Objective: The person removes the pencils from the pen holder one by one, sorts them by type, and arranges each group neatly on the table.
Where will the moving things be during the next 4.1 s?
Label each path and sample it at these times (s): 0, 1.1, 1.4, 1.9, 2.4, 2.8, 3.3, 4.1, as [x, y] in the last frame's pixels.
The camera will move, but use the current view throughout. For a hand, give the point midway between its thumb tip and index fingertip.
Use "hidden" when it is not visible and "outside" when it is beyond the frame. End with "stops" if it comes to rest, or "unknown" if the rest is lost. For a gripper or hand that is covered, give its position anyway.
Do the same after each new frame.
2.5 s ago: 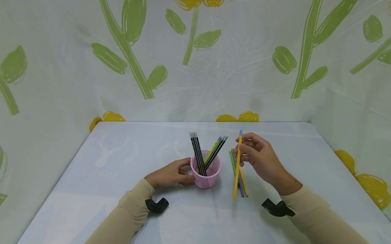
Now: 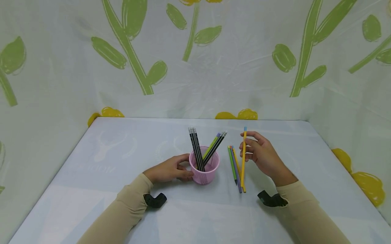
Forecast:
yellow pencil with blue eraser: [244, 157] [241, 159] [242, 160] [243, 162] [243, 163] [243, 164] [243, 165] [241, 168]
right hand: [241, 137] [238, 144] [238, 144] [238, 146] [239, 148] [239, 150] [238, 152] [236, 155]

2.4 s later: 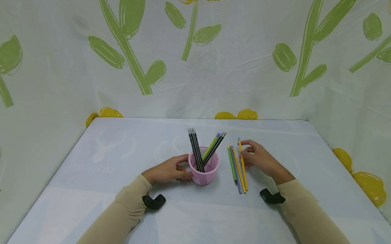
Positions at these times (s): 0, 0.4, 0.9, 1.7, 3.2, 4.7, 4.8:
right hand: [239, 148] [238, 150] [237, 152] [235, 156] [235, 157] [237, 149] [237, 147]

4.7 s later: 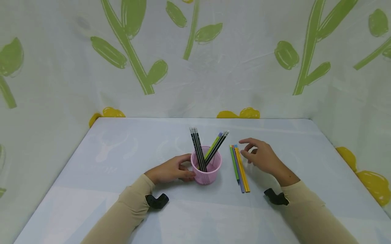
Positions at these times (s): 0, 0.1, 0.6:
right hand: [239, 148] [239, 146] [231, 133]

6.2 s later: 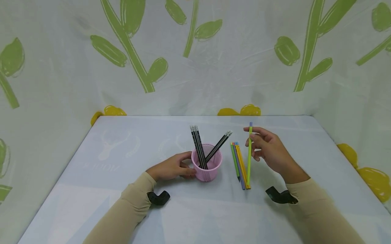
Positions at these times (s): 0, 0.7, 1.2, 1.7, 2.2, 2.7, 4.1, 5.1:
lime green pencil with purple eraser: [249, 154] [251, 156] [250, 158] [251, 160] [249, 161] [249, 163] [247, 165] [249, 175]
right hand: [245, 132] [243, 135] [244, 139] [245, 140] [243, 144] [243, 147] [241, 152] [233, 149]

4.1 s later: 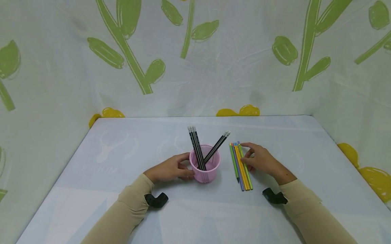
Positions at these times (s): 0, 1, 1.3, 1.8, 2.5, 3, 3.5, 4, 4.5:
lime green pencil with purple eraser: [245, 165] [246, 175] [246, 175] hidden hidden hidden hidden hidden hidden
left hand: [197, 165] [196, 164] [196, 164] [197, 165] [190, 146] [196, 144] [197, 145] [199, 149] [199, 149]
right hand: [240, 153] [231, 150] [222, 154] [214, 159] stops

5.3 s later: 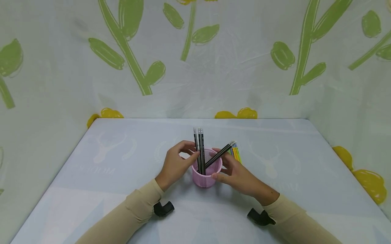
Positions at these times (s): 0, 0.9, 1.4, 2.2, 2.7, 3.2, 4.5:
black pencil with silver end: [197, 151] [186, 140] [173, 134] [175, 159] [171, 164] [169, 166] [168, 175]
left hand: [197, 150] [183, 136] [170, 127] [175, 149] [173, 154] [171, 155] [187, 143]

